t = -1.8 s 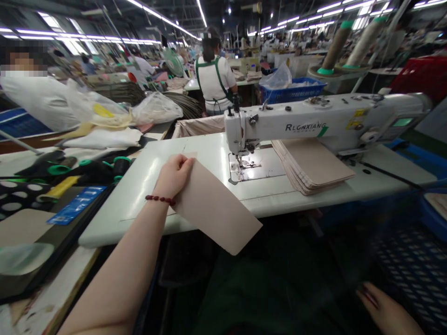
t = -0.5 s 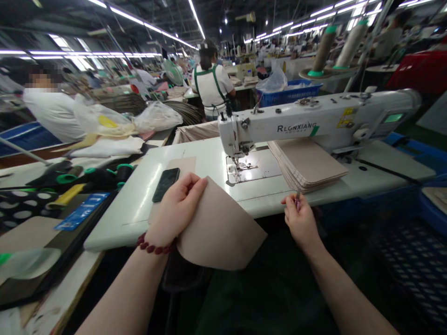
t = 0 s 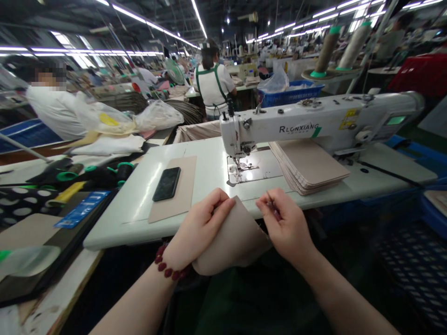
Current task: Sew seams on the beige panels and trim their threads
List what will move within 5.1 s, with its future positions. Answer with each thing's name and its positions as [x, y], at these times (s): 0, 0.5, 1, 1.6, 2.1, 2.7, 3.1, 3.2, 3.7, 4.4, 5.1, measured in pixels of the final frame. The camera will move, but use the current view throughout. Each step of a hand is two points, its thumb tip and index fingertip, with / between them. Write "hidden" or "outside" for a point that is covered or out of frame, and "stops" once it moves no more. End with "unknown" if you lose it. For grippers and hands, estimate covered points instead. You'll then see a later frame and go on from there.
red-handled thread snips: [273, 207] [280, 223] [280, 226] [280, 229] [277, 230] [278, 230] [283, 228] [279, 230] [288, 226] [275, 228] [270, 232]
left hand: [232, 202]/[229, 213] [233, 200]/[229, 211] [230, 197]/[224, 210] [225, 196]/[222, 209] [224, 197]/[220, 210] [220, 198]/[218, 209] [219, 195]/[216, 208] [220, 196]/[217, 208] [219, 196]/[216, 208] [217, 195]/[213, 206] [214, 196]/[210, 206]
right hand: [262, 204]/[263, 209] [261, 219]/[266, 218] [263, 226]/[267, 224] [266, 226]/[266, 223] [266, 226]/[265, 226] [266, 229]/[266, 227] [270, 226]/[270, 228] [267, 230]/[268, 228] [276, 220]/[273, 224] [268, 227]/[265, 226] [264, 233]/[261, 227]

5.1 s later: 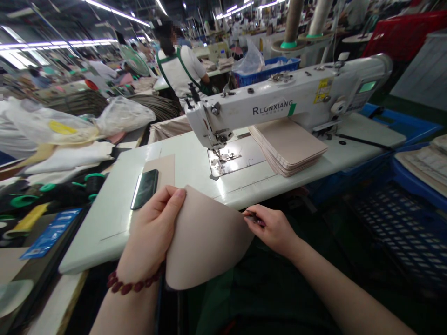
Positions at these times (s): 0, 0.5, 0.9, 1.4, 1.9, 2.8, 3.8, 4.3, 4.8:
beige fabric panel: [205, 238] [207, 237] [206, 235] [187, 266] [139, 318] [161, 291] [158, 217] [181, 204] [174, 204]
red-handled thread snips: [255, 220] [257, 218] [263, 211] [248, 240] [230, 276] [236, 250] [242, 231] [238, 182] [215, 160]
left hand: [185, 195]/[184, 206] [185, 195]/[184, 204] [180, 189]/[179, 199] [158, 229]/[159, 223] [113, 302]/[119, 296] [142, 276]/[142, 278] [119, 184]/[128, 184] [195, 186]/[198, 187] [189, 189]/[195, 189]
right hand: [249, 222]/[245, 217] [252, 219]/[248, 217] [254, 211]/[251, 214] [232, 247]/[231, 245] [214, 283]/[213, 274] [223, 252]/[222, 247] [227, 237]/[233, 245] [234, 183]/[228, 179] [205, 160]/[201, 166]

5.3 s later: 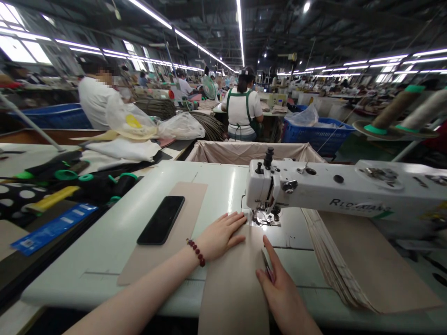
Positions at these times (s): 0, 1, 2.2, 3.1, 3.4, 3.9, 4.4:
beige fabric panel: [234, 288] [231, 280] [231, 274] [232, 280] [232, 285] [230, 288] [230, 280]
red-handled thread snips: [268, 266] [263, 249] [261, 252] [284, 219] [286, 216] [286, 216] [285, 225]
right hand: [257, 267]/[263, 241] [264, 250]/[254, 233] [271, 253]/[252, 232] [273, 214]/[280, 221] [279, 209]/[281, 217] [280, 209]/[282, 217] [272, 220]/[273, 228]

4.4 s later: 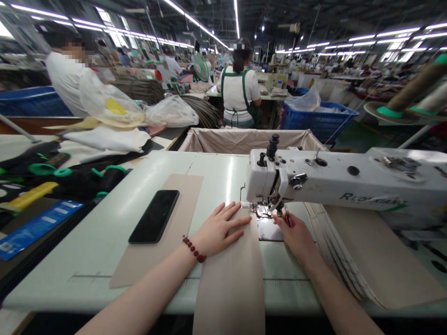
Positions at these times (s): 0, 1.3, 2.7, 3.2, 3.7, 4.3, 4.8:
beige fabric panel: [230, 277] [231, 251] [233, 193] [234, 186] [234, 185] [232, 188] [231, 191]
red-handled thread snips: [287, 220] [263, 241] [263, 240] [264, 241] [265, 240] [265, 240] [269, 236]
left hand: [242, 232]/[252, 219] [237, 226]/[246, 215] [238, 225]/[247, 214] [238, 225]/[245, 210] [238, 224]/[245, 208] unknown
right hand: [274, 215]/[274, 222] [267, 240]/[254, 221] [268, 240]/[255, 222] [267, 240]/[255, 224] [267, 241]/[255, 224] [266, 240]/[255, 223] [267, 237]/[258, 225]

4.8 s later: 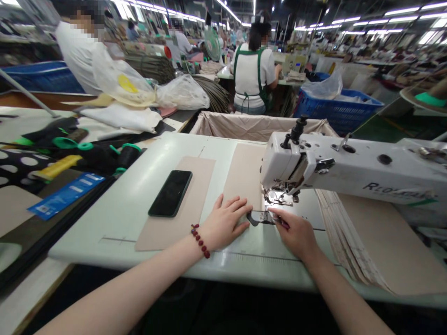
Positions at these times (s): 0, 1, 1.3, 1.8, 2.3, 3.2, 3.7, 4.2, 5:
beige fabric panel: [244, 175] [190, 321] outside [251, 328] [246, 274] [231, 243] [236, 251] [239, 255] [246, 252]
red-handled thread snips: [279, 221] [288, 255] [316, 263] [349, 273] [374, 290] [300, 217] [304, 291] [325, 307] [305, 302]
left hand: [248, 224]/[254, 210] [156, 255]/[169, 244] [170, 252]/[177, 248] [180, 241]/[180, 238] [155, 240]/[158, 237] [260, 274]/[267, 242] [262, 280]/[270, 259] [293, 288]/[299, 270] [292, 304]/[304, 303]
right hand: [278, 221]/[269, 209] [268, 259]/[270, 260] [294, 272]/[295, 271] [330, 290]/[325, 285] [350, 289]/[338, 281] [303, 195]/[288, 206] [302, 290]/[300, 272] [314, 301]/[305, 305] [311, 313]/[311, 319]

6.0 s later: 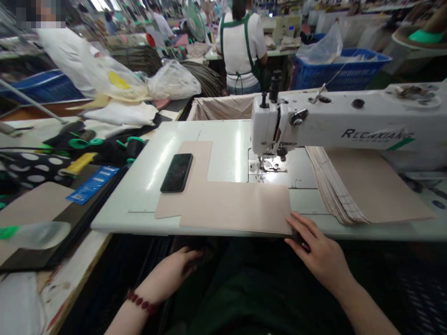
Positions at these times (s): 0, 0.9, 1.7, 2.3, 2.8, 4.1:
beige fabric panel: [235, 207] [229, 260] [229, 255] [132, 172] [131, 181] [131, 181]
red-handled thread snips: [299, 239] [321, 212] [315, 206] hidden hidden hidden
right hand: [293, 239]/[289, 220] [303, 210]/[297, 213] [298, 209]/[296, 212] [271, 218]/[268, 217] [268, 220]/[267, 220] unknown

